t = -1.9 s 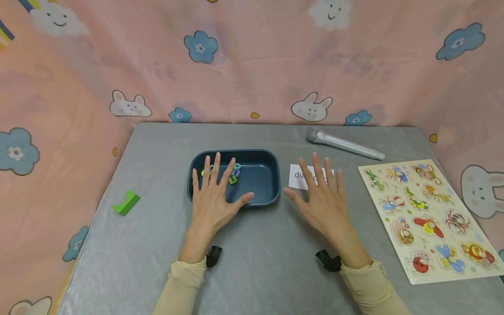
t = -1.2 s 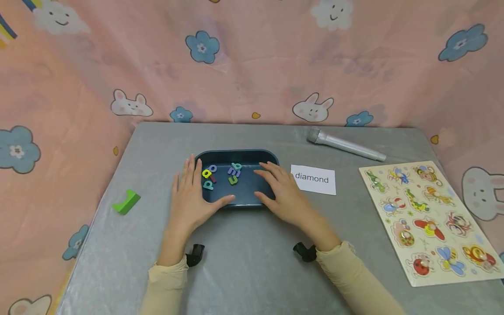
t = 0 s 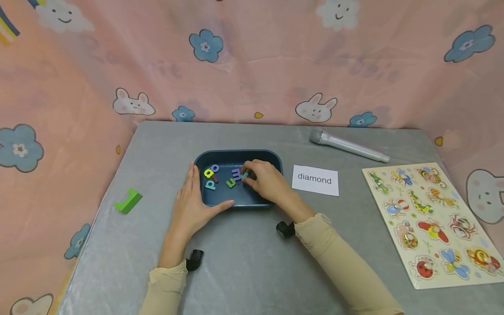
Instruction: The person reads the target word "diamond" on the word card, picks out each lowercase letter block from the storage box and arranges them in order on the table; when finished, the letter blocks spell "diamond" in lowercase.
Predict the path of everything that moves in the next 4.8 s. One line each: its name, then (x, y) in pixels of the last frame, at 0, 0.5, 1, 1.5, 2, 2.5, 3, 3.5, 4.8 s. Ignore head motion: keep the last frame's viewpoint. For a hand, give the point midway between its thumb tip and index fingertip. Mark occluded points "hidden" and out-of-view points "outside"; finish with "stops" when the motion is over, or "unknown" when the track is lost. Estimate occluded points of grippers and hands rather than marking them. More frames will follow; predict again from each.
teal letter d: (245, 175) (282, 181) (296, 201) stops
dark red letter i: (215, 179) (215, 179) (215, 179) (215, 179) (215, 179) (215, 179) (215, 179) (219, 186) (276, 187)
right hand: (249, 177) (286, 184) (302, 204) (303, 208) (299, 196) (251, 183) (225, 185) (228, 186) (278, 190)

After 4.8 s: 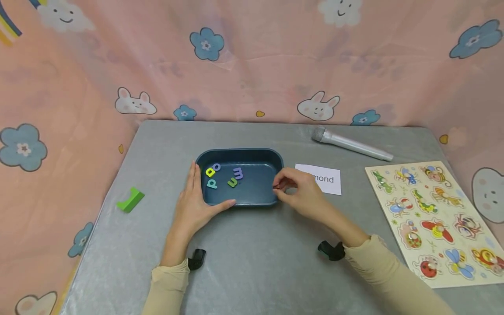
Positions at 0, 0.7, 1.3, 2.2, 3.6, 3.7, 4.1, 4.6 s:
dark red letter i: (277, 186) (315, 197) (310, 201) stops
yellow letter a: (210, 172) (210, 172) (210, 172) (210, 172) (209, 172) (209, 172) (226, 181) (261, 176)
right hand: (279, 189) (319, 197) (316, 199) (314, 199) (222, 179) (222, 179) (233, 184) (267, 178)

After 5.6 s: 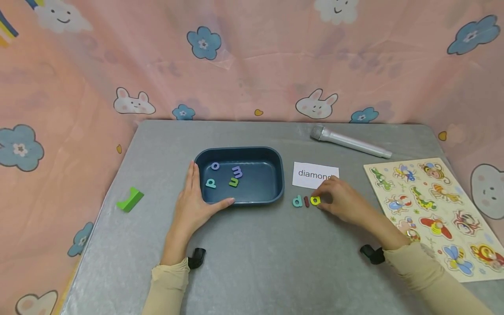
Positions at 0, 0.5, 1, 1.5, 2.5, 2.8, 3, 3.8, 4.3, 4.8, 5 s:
purple letter m: (237, 172) (237, 172) (237, 172) (237, 172) (255, 170) (288, 172) (310, 178) (325, 199) stops
right hand: (321, 201) (313, 190) (262, 177) (243, 174) (260, 169) (291, 172) (312, 179) (330, 198) stops

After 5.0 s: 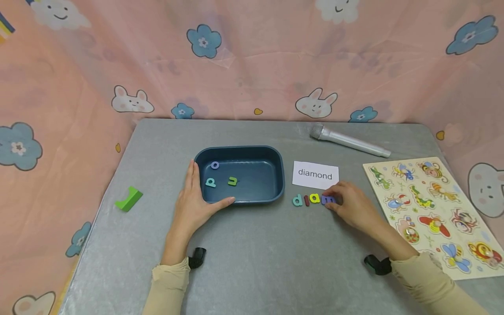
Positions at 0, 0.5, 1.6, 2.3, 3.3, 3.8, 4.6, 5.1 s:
purple letter o: (215, 165) (215, 165) (215, 165) (215, 166) (276, 171) (340, 189) (342, 202) (342, 202)
right hand: (330, 200) (323, 199) (259, 183) (224, 174) (280, 170) (343, 190) (338, 191) (275, 179)

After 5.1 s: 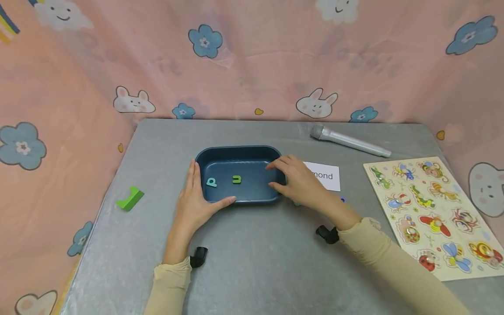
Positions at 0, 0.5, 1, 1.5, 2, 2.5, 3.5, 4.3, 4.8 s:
green letter n: (236, 179) (236, 179) (244, 183) (253, 179) (286, 175) (339, 181) (352, 200) stops
right hand: (275, 178) (241, 182) (247, 185) (255, 182) (285, 178) (337, 184) (359, 196) (358, 195) (296, 178)

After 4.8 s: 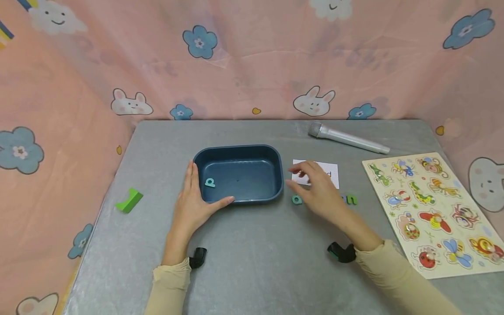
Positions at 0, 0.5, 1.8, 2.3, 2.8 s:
teal letter d: (209, 183) (209, 183) (275, 166) (330, 163) (359, 173)
right hand: (294, 177) (226, 183) (274, 170) (331, 165) (358, 175)

